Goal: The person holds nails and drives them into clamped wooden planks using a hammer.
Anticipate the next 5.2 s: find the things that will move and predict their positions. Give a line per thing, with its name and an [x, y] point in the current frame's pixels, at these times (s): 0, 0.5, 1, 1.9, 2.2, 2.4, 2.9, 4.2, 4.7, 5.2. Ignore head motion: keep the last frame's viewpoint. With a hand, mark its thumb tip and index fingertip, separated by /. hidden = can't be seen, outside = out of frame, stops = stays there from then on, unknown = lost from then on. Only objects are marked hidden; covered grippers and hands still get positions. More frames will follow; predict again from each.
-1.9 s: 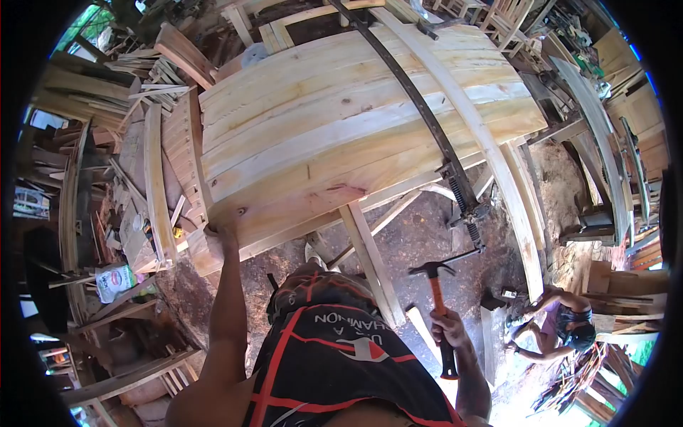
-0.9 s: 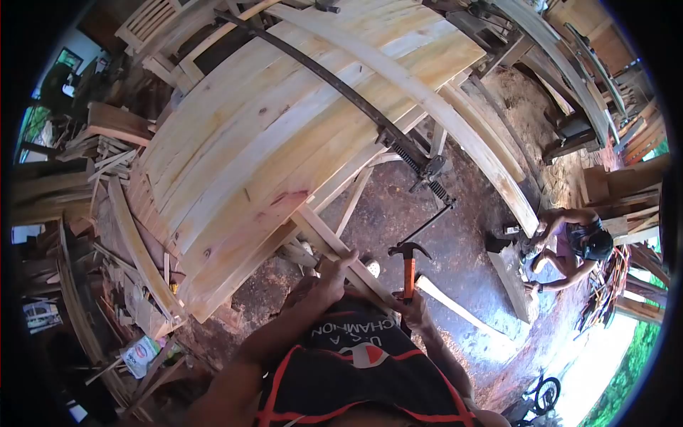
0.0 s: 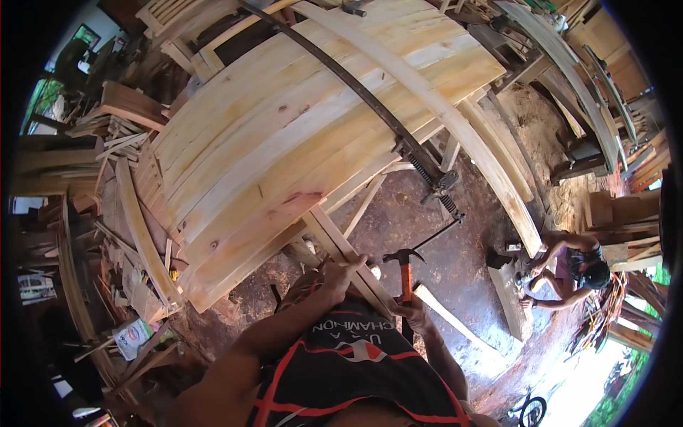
claw hammer with orange and black handle: [407, 281] [405, 283] [404, 281] [417, 272] [339, 228] [322, 229] [323, 226] [372, 244] [310, 198] [256, 161]
single metal nail: [260, 190] [260, 190] [260, 190] [260, 190] [260, 190] [260, 190] [260, 190] [247, 175] [250, 171] [255, 172]
left hand: [364, 257]/[359, 257] [363, 261]/[360, 259] [362, 257]/[359, 258] [245, 205]/[229, 195] [244, 204]/[230, 197] [241, 205]/[228, 198] [243, 206]/[232, 199] [249, 176]/[249, 171] [251, 171]/[248, 167] [252, 172]/[254, 168]
right hand: [391, 306]/[393, 305] [390, 308]/[394, 304] [389, 307]/[395, 304] [403, 297]/[411, 291] [342, 256]/[349, 253] [325, 252]/[324, 248] [336, 247]/[335, 241] [367, 260]/[376, 272] [307, 216]/[318, 229] [257, 172]/[266, 186]

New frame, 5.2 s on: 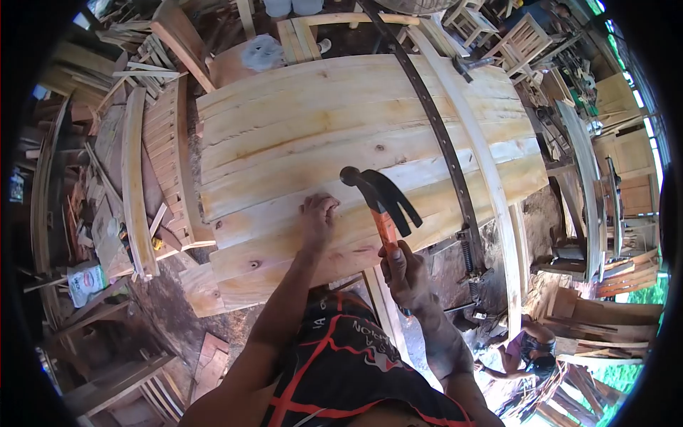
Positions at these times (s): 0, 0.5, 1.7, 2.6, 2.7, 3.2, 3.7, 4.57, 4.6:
claw hammer with orange and black handle: [385, 230] [364, 233] [469, 280] [396, 255] [361, 242] [360, 286] [355, 299] [322, 289] [319, 289]
left hand: [332, 206]/[336, 204] [330, 207]/[334, 203] [299, 206]/[303, 186] [299, 205]/[305, 186] [299, 211]/[304, 192] [227, 226]/[220, 214] [224, 265]/[222, 258] [130, 230]/[133, 232] [127, 225]/[130, 228]
right hand: [392, 248]/[382, 257] [371, 256]/[371, 257] [437, 278]/[419, 274] [349, 270]/[366, 269] [361, 254]/[359, 273] [357, 301]/[351, 321] [354, 308]/[345, 323] [307, 288]/[315, 300] [304, 288]/[313, 300]

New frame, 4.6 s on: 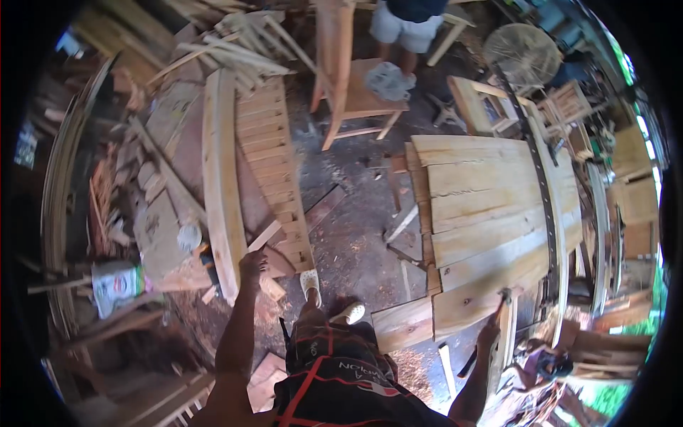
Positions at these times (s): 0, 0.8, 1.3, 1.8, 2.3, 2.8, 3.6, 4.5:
claw hammer with orange and black handle: [498, 314] [485, 311] [473, 298] [482, 231] [479, 244] [482, 198] [477, 212] [454, 256]
handful of nails: hidden hidden hidden hidden hidden hidden [376, 48] [467, 187]
left hand: [260, 251]/[262, 254] [366, 217]/[363, 222] [384, 91]/[382, 91] [385, 77]/[387, 76] [381, 78]/[382, 73] [391, 77]/[389, 74] [380, 55]/[379, 55] [473, 181]/[472, 183]
right hand: [491, 314]/[486, 323] [476, 320]/[472, 322] [454, 300]/[455, 309] [464, 229]/[466, 243] [453, 243]/[460, 244] [470, 186]/[471, 200] [467, 204]/[466, 219] [439, 267]/[437, 268]

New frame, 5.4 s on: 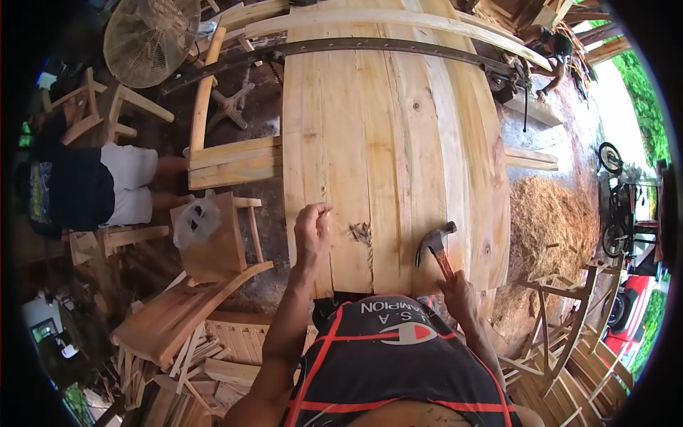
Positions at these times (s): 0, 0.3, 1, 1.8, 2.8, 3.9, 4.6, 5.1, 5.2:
claw hammer with orange and black handle: [444, 264] [446, 262] [451, 253] [447, 234] [445, 166] [396, 169] [432, 191] [425, 240] [431, 257]
single metal nail: [328, 208] [353, 170] [354, 159] [357, 158] [352, 165] hidden hidden hidden hidden
left hand: [325, 213]/[327, 209] [353, 170]/[352, 167] [352, 163]/[354, 158] [355, 163]/[357, 158] [337, 167]/[338, 151] [277, 176]/[275, 163] [277, 172]/[279, 164] [355, 229]/[361, 218] [361, 241]/[368, 233]
right hand: [439, 282]/[451, 284] [439, 280]/[453, 285] [442, 269]/[444, 269] [449, 243]/[443, 248] [418, 199]/[415, 189] [398, 181]/[404, 187] [414, 198]/[412, 207] [425, 252]/[425, 268] [432, 267]/[427, 283]

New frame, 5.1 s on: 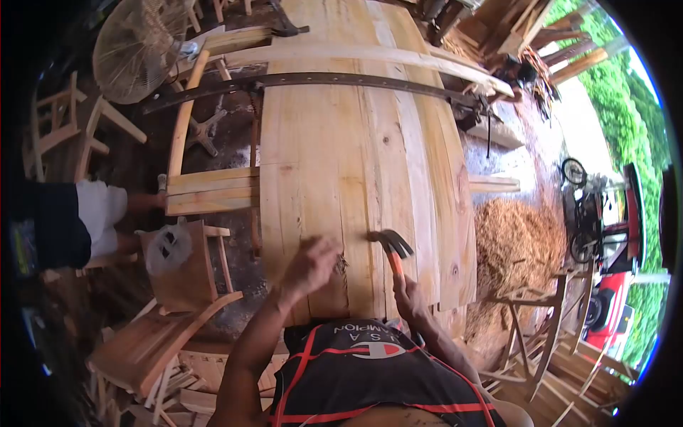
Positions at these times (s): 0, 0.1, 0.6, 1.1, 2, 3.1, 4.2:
claw hammer with orange and black handle: [396, 265] [403, 280] [408, 284] [405, 284] [421, 230] [389, 215] [455, 235]
single metal nail: hidden hidden hidden [334, 206] [349, 193] hidden hidden
left hand: [331, 257]/[337, 247] [337, 268]/[344, 260] [340, 262]/[343, 260] [331, 213]/[332, 209] [348, 194]/[347, 192] [308, 176]/[303, 157] [308, 170]/[307, 161]
right hand: [398, 275]/[397, 291] [404, 289]/[401, 304] [410, 290]/[406, 305] [408, 292]/[403, 307] [427, 245]/[406, 258] [388, 226]/[376, 243] [448, 250]/[412, 265]

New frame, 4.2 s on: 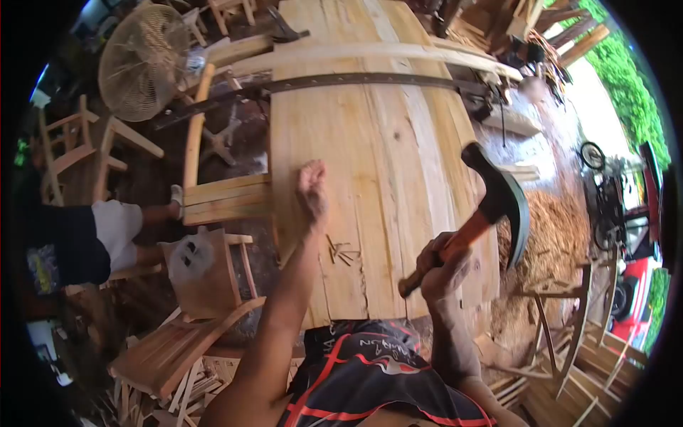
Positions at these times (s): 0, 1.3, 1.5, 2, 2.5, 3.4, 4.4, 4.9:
claw hammer with orange and black handle: [470, 230] [425, 196] [388, 222] [433, 283] [445, 312] hidden [514, 355] hidden
single metal nail: hidden hidden hidden [344, 258] [367, 261] [419, 238] hidden hidden
left hand: [319, 172]/[318, 163] [318, 176]/[318, 162] [319, 173]/[319, 161] [338, 265]/[339, 258] [369, 267]/[371, 261] [420, 242]/[420, 237] [420, 266]/[412, 258] [380, 258]/[377, 250]
right hand: [463, 246]/[427, 263] [417, 220]/[407, 239] [387, 231]/[391, 246] [434, 293]/[428, 309] [444, 333]/[452, 329] [504, 300]/[503, 299] [529, 343]/[526, 347] [541, 300]/[536, 308]

